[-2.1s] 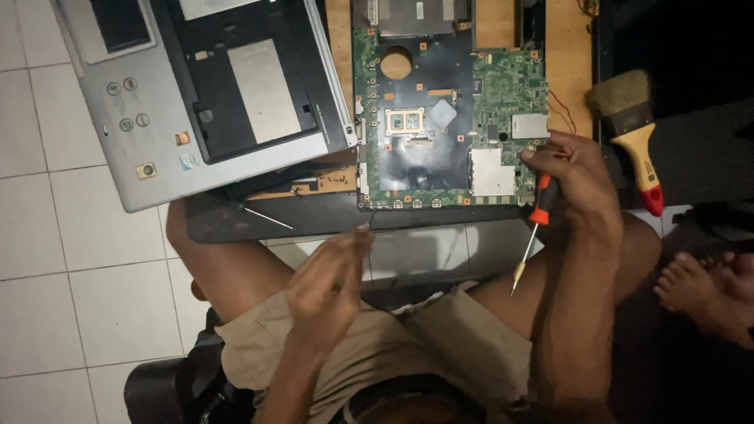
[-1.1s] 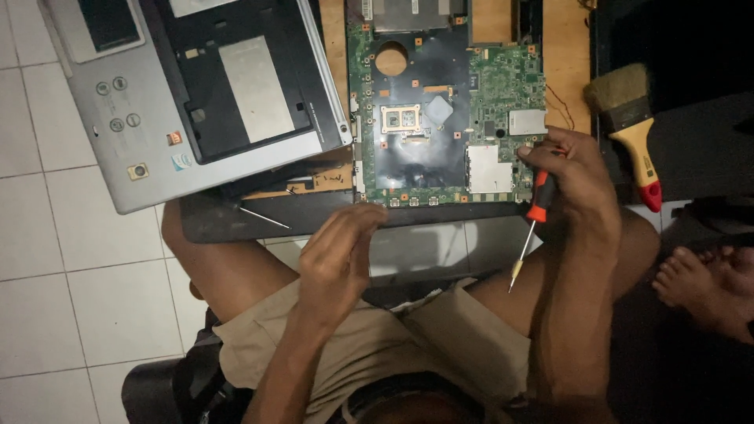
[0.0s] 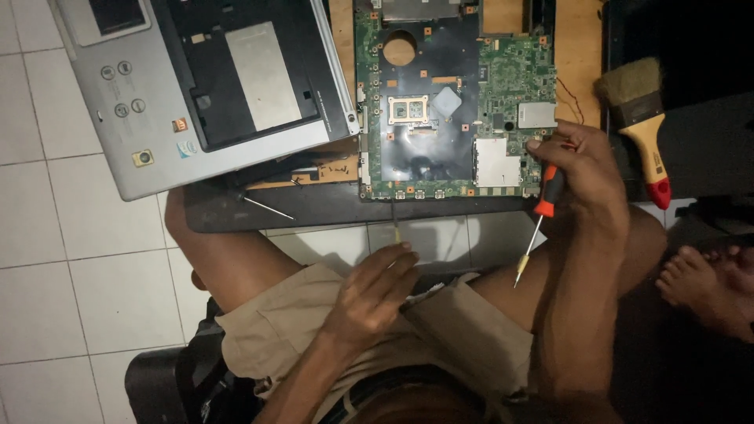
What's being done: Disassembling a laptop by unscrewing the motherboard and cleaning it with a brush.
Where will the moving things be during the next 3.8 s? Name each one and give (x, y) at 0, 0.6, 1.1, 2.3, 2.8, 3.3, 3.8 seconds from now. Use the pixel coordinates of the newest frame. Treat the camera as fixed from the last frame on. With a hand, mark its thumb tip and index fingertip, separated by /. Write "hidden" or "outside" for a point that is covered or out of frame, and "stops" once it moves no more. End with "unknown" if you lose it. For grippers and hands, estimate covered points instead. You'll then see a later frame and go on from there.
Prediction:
small yellow-handled screwdriver: (397, 233) (399, 228) (401, 224) (403, 227) (376, 227) (346, 226) (386, 179)
left hand: (412, 276)/(416, 272) (388, 232)/(402, 232) (406, 263)/(426, 262) (424, 265)/(425, 264) (408, 285)/(373, 242) (348, 222)/(364, 218) (370, 203)/(405, 176)
right hand: (527, 145)/(559, 159) (526, 146)/(561, 159) (527, 144)/(555, 158) (544, 145)/(560, 149) (546, 145)/(552, 145) (543, 146)/(546, 147) (541, 144)/(546, 148)

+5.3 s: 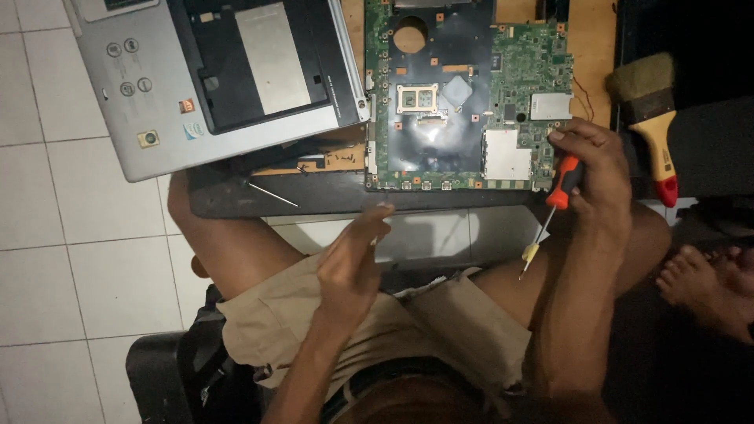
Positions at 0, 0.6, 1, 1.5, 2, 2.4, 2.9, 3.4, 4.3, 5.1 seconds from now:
small yellow-handled screwdriver: (376, 239) (387, 224) (359, 211) (354, 198) (323, 207) (357, 202) (328, 169) (351, 193) stops
left hand: (362, 244)/(386, 220) (383, 280)/(403, 252) (366, 207)/(372, 201) (367, 188)/(369, 192) (329, 199)/(336, 189) (355, 204)/(361, 190) (333, 171)/(328, 155) (365, 181)/(363, 176) (362, 182)/(365, 182) (358, 181)/(363, 188)
right hand: (551, 137)/(557, 137) (552, 138)/(555, 136) (552, 133)/(555, 140) (557, 136)/(559, 136) (557, 135)/(558, 143) (555, 134)/(560, 146) (549, 137)/(557, 143) (552, 139)/(566, 145) (550, 140)/(557, 123) (551, 140)/(564, 118)

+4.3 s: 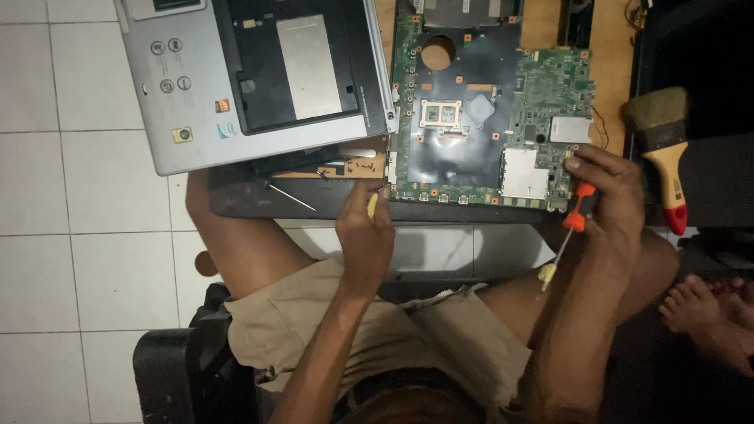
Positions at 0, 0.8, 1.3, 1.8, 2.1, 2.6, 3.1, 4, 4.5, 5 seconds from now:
red and black screwdriver: (573, 225) (567, 220) (567, 226) (566, 225) (564, 220) (558, 218) stops
small yellow-handled screwdriver: (372, 205) (372, 201) (373, 200) (383, 213) hidden hidden hidden hidden outside outside
left hand: (381, 192)/(384, 192) (377, 190)/(381, 198) (375, 192)/(382, 199) (382, 220)/(392, 212) (412, 32)/(426, 23) (444, 36)/(446, 26) (435, 69)/(437, 27) (370, 27)/outside (429, 52)/(435, 30) (424, 36)/(435, 26)
right hand: (566, 163)/(573, 148) (566, 164)/(580, 143) (575, 170)/(590, 144) (570, 169)/(587, 147) (568, 165)/(585, 141) (563, 164)/(580, 144) stops

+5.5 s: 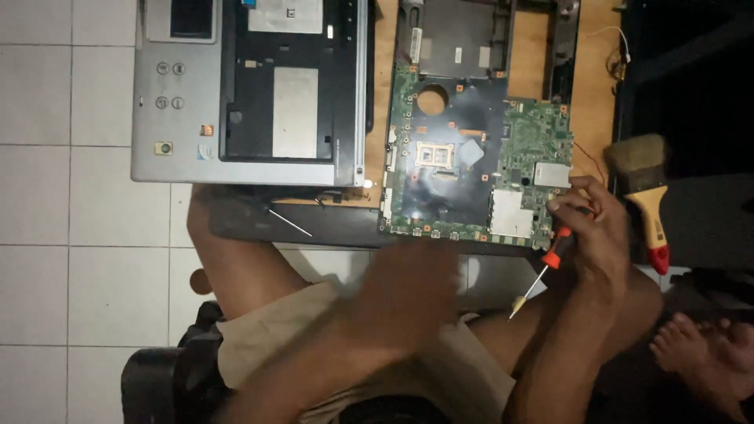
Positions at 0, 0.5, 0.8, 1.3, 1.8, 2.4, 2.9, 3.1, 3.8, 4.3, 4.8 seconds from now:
small yellow-handled screwdriver: (376, 117) (371, 192) (370, 183) (375, 187) (366, 186) (369, 185) (366, 185) (367, 180) (364, 187) (363, 215) (369, 211)
left hand: (440, 295)/(440, 278) (377, 191)/(379, 190) (377, 185)/(376, 195) (368, 187)/(375, 205) (372, 185)/(376, 191) (376, 186)/(380, 193) (374, 185)/(377, 186) (373, 185)/(373, 189) (374, 184)/(378, 190) (370, 211)/(374, 209) (372, 212)/(372, 209)

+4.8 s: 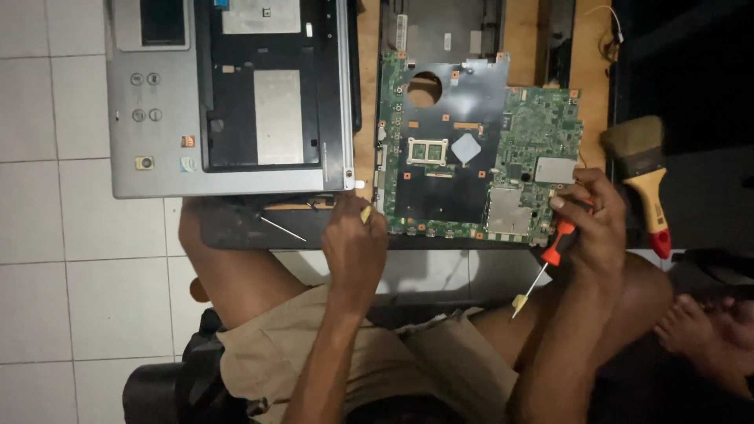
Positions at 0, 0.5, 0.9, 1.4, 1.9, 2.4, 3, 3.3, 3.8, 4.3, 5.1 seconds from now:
red and black screwdriver: (549, 259) (549, 256) (548, 255) (548, 257) (591, 238) (635, 129) (584, 110) (588, 107) hidden hidden hidden
small yellow-handled screwdriver: (365, 213) (370, 229) (400, 147) (435, 50) hidden hidden hidden hidden hidden (363, 232) (362, 195)
left hand: (368, 214)/(369, 211) (377, 226)/(368, 212) (477, 147)/(479, 134) (486, 61)/(491, 62) (476, 56)/(476, 52) (472, 57)/(475, 65) (478, 62)/(487, 67) (470, 67)/(478, 74) (544, 93)/(564, 52) (368, 213)/(369, 208) (371, 191)/(373, 195)
right hand: (555, 203)/(575, 179) (553, 198)/(574, 175) (550, 195)/(567, 172) (549, 200)/(568, 181) (644, 185)/(635, 188) (623, 160)/(658, 149) (581, 138)/(600, 121) (564, 99)/(577, 72) (513, 87)/(532, 43) (496, 98)/(509, 96) (496, 102)/(510, 89)

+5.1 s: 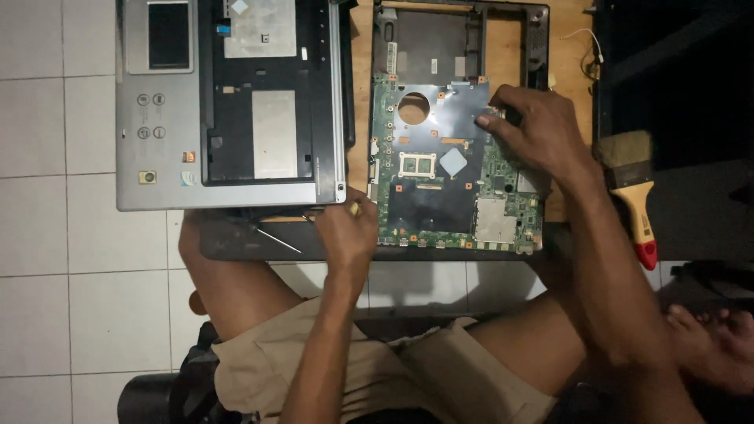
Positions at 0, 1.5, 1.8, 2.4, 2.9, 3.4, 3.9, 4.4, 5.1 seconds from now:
small yellow-handled screwdriver: (353, 208) (345, 226) (349, 228) (356, 222) (347, 222) (351, 222) (353, 225) (364, 232) (357, 242)
left hand: (362, 204)/(365, 208) (352, 218)/(358, 209) (360, 224)/(366, 220) (366, 222)/(366, 224) (360, 220)/(367, 227) (360, 221)/(368, 224) (364, 226)/(373, 227) (378, 240)/(377, 238) (372, 241)/(373, 230)
right hand: (479, 119)/(492, 107) (480, 116)/(497, 112) (480, 116)/(497, 113) (484, 114)/(497, 109) (485, 111)/(497, 108) (487, 109)/(502, 107) (489, 109)/(505, 104) (487, 105)/(503, 104) (498, 102)/(512, 103)

